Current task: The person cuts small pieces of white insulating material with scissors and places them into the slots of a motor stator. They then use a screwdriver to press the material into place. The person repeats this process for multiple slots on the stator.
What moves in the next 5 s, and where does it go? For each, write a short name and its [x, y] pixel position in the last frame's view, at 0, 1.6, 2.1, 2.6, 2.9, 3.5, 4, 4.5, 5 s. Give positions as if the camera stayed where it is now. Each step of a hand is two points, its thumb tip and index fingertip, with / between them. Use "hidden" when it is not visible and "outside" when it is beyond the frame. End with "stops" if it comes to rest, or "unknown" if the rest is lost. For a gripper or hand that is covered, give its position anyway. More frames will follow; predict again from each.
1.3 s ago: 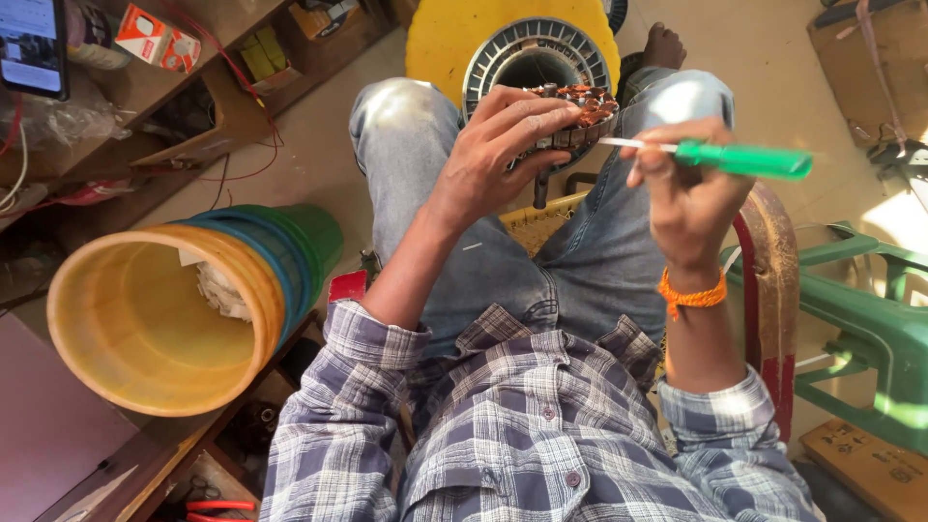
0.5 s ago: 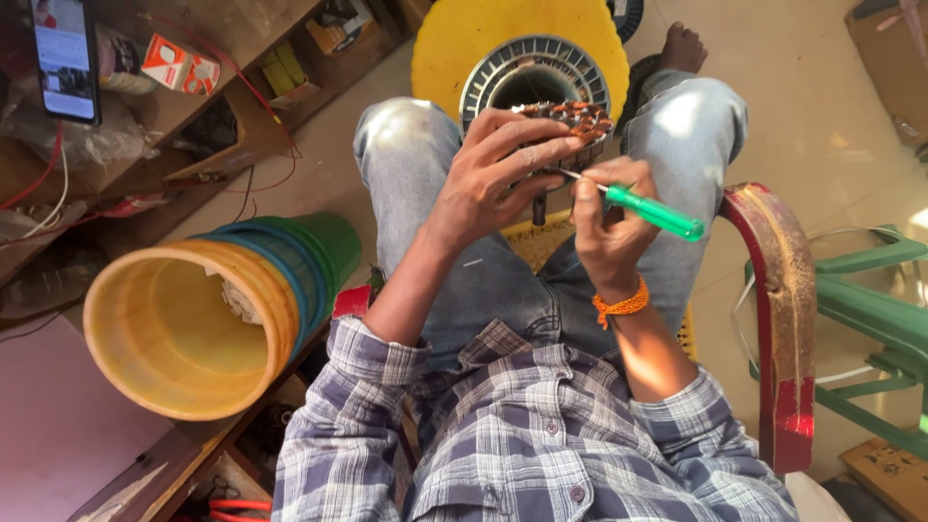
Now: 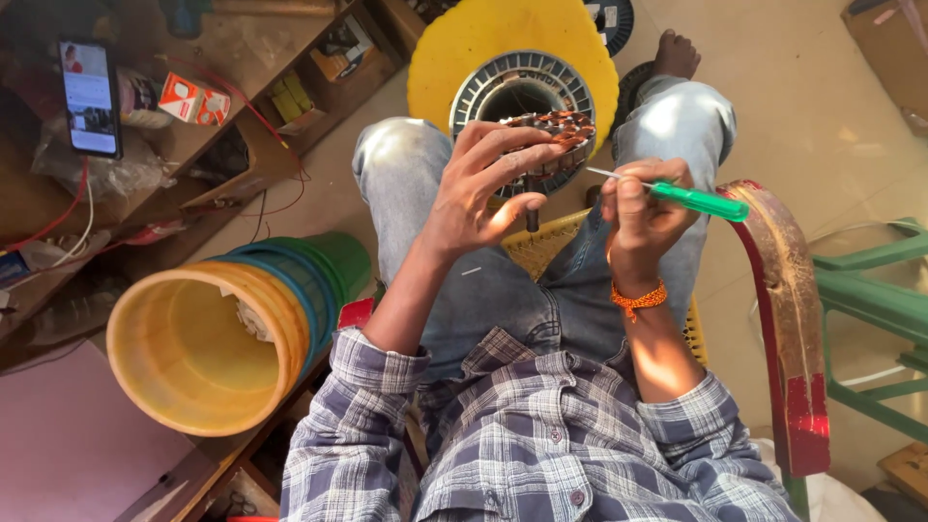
green-handled screwdriver: [670, 193] hidden hidden hidden outside outside outside outside hidden
steel scissors: hidden hidden outside outside outside outside outside [580, 141] [553, 175]
small white insulation piece: hidden hidden hidden hidden hidden hidden [286, 203] [493, 206] [516, 216]
left hand: [546, 202]/[552, 146] [186, 170]/[180, 156] [284, 291]/[269, 274] [269, 291]/[262, 280] [259, 286]/[245, 258] [253, 296]/[249, 287] [284, 208]/[281, 195] [484, 213]/[472, 204] [497, 222]/[500, 209]
right hand: [626, 180]/[633, 181] outside unknown

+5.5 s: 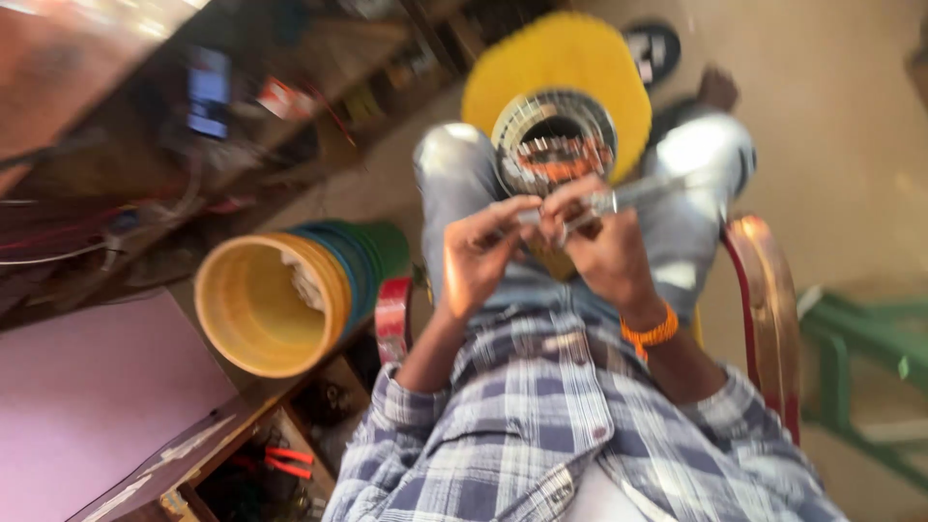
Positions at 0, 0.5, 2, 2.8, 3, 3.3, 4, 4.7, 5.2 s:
steel scissors: [609, 203] [580, 218] [594, 274] [610, 278] [672, 224] [652, 253] [667, 260] [667, 229] [592, 282]
small white insulation piece: [531, 216] [546, 206] [561, 224] [550, 223] [572, 259] [580, 267] [598, 283] [573, 255] [566, 240]
left hand: [522, 234]/[532, 207] [532, 202]/[540, 199] [551, 213]/[555, 215] [545, 216]/[557, 211] [571, 266]/[575, 212] [582, 294]/[616, 233] [590, 278]/[586, 271] [562, 247]/[568, 242] [559, 229]/[561, 228]
right hand: [548, 227]/[559, 213] [570, 289]/[556, 259] [608, 349]/[588, 321] [597, 345]/[583, 316] [607, 287]/[605, 246] [593, 289]/[601, 279] [592, 279]/[608, 264] [598, 273]/[602, 253] [602, 362]/[579, 323]

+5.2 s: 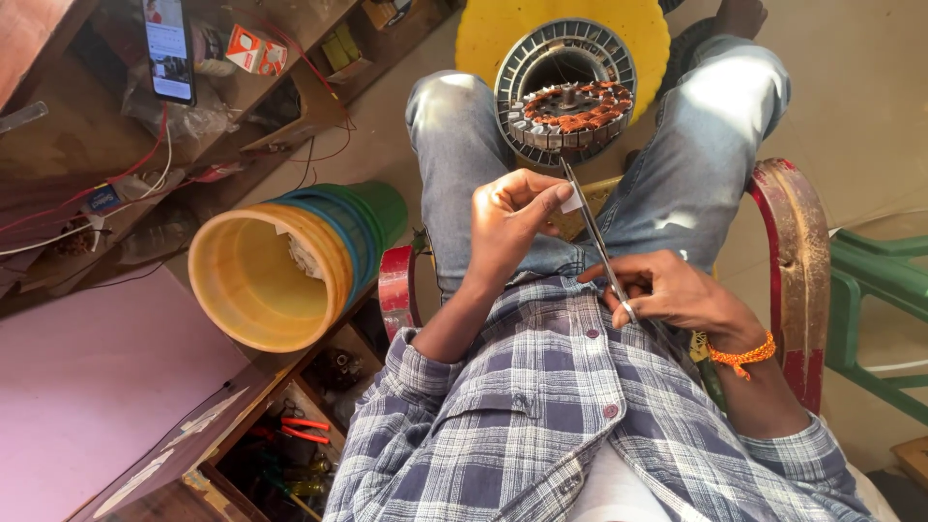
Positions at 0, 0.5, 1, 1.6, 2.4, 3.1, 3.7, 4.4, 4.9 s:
steel scissors: [599, 242] [600, 237] [609, 245] [630, 243] [789, 204] [599, 255] [598, 256] [613, 263] [617, 254]
small white insulation piece: [571, 199] [569, 198] [577, 201] [573, 194] [599, 221] [578, 191] [574, 195] [584, 197] [585, 198]
left hand: [563, 188]/[566, 185] [561, 186]/[564, 186] [570, 190]/[573, 189] [563, 183]/[569, 184] [594, 219]/[603, 209] [564, 188]/[568, 183] [561, 196]/[565, 189] [573, 194]/[578, 193] [579, 190]/[583, 192]
right hand: [611, 324]/[586, 284] [613, 311]/[601, 294] [618, 328]/[595, 289] [628, 307]/[615, 294] [699, 241]/[690, 202] [619, 324]/[588, 292] [623, 321]/[593, 299] [633, 321]/[600, 301] [640, 311]/[613, 300]

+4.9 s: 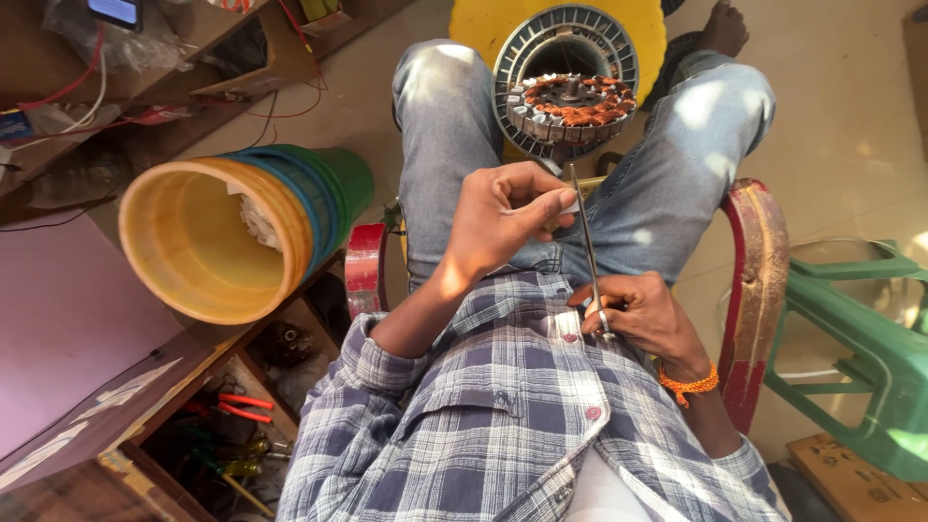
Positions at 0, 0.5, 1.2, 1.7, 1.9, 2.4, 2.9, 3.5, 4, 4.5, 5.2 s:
steel scissors: [590, 258] outside outside stops
small white insulation piece: [571, 202] [514, 166] [471, 124] [542, 122] [528, 143] [560, 166] [577, 169] [569, 182] [574, 199] [570, 209] [565, 177]
left hand: [566, 193]/[569, 195] [501, 157]/[514, 165] [460, 119]/[464, 114] [529, 119]/[530, 118] [522, 138]/[522, 134] [549, 160]/[549, 158] [571, 166]/[571, 161] [551, 186]/[557, 177] [566, 204]/[568, 200] [561, 206]/[563, 199] [556, 200]/[555, 182]
right hand: [607, 317]/[580, 302] outside outside outside [683, 115]/[648, 70] [726, 334]/[672, 323] [740, 354]/[681, 366] [565, 198]/[570, 165] [582, 203]/[584, 185] [576, 213]/[584, 198] [576, 176]/[573, 167]

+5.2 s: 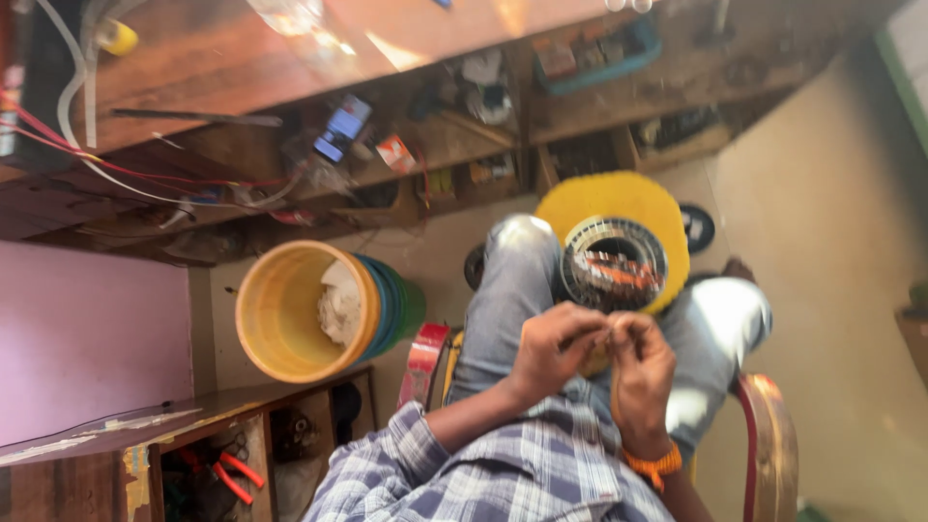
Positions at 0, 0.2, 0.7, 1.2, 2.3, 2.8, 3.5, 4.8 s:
small white insulation piece: [608, 326] [600, 347] [594, 363] [595, 377] [597, 378] [598, 376] [587, 379] [600, 384]
left hand: [599, 338]/[601, 323] [602, 349]/[602, 341] [585, 361]/[595, 352] [584, 376]/[589, 366] [592, 379]/[595, 373] [589, 374]/[595, 364] [580, 381]/[586, 367] [592, 381]/[609, 352]
right hand: [615, 330]/[613, 324] [613, 356]/[612, 344] [598, 367]/[607, 360] [596, 383]/[605, 375] [599, 382]/[607, 373] [603, 377]/[605, 369] [588, 385]/[593, 379] [614, 384]/[611, 388]

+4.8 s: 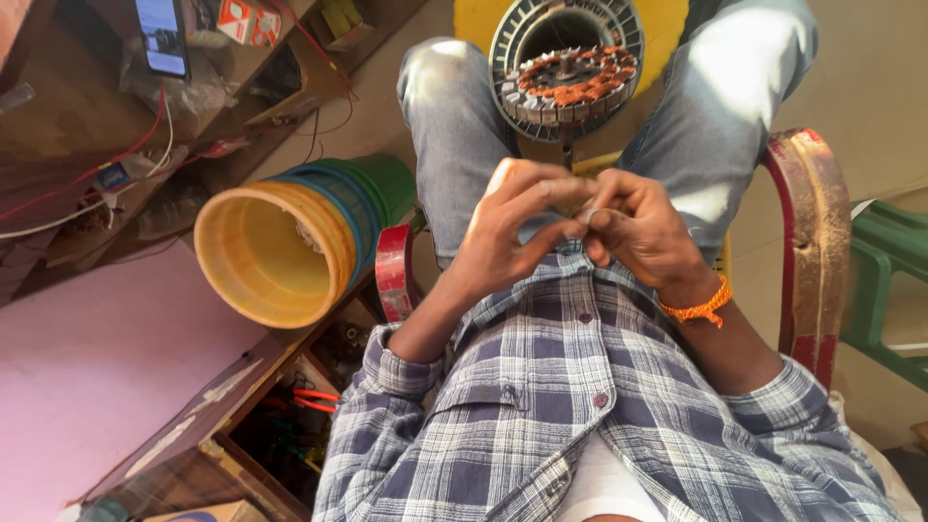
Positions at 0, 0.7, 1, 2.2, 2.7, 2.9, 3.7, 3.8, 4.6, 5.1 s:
copper-wound motor stator: [568, 84] [576, 45] [578, 36] [578, 26] [574, 33] [574, 37] [578, 39] stops
small white insulation piece: [587, 215] [608, 86] [593, 83] [623, 27] [612, 27] [601, 30] [597, 45] [596, 46] [607, 39] [611, 44]
left hand: [570, 227]/[577, 189] [570, 73]/outside [581, 71]/outside [606, 44]/outside [610, 50]/outside [608, 49]/outside [591, 63]/[603, 8] [592, 61]/[604, 6] [609, 53]/[611, 5] [611, 59]/outside
right hand: [602, 210]/[602, 212] [611, 82]/[624, 77] [595, 79]/[604, 76] [629, 26]/[636, 15] [623, 26]/[627, 14] [614, 36]/[617, 24] [612, 61]/[611, 44] [611, 65]/[609, 47] [623, 53]/[617, 45] [625, 59]/[616, 50]

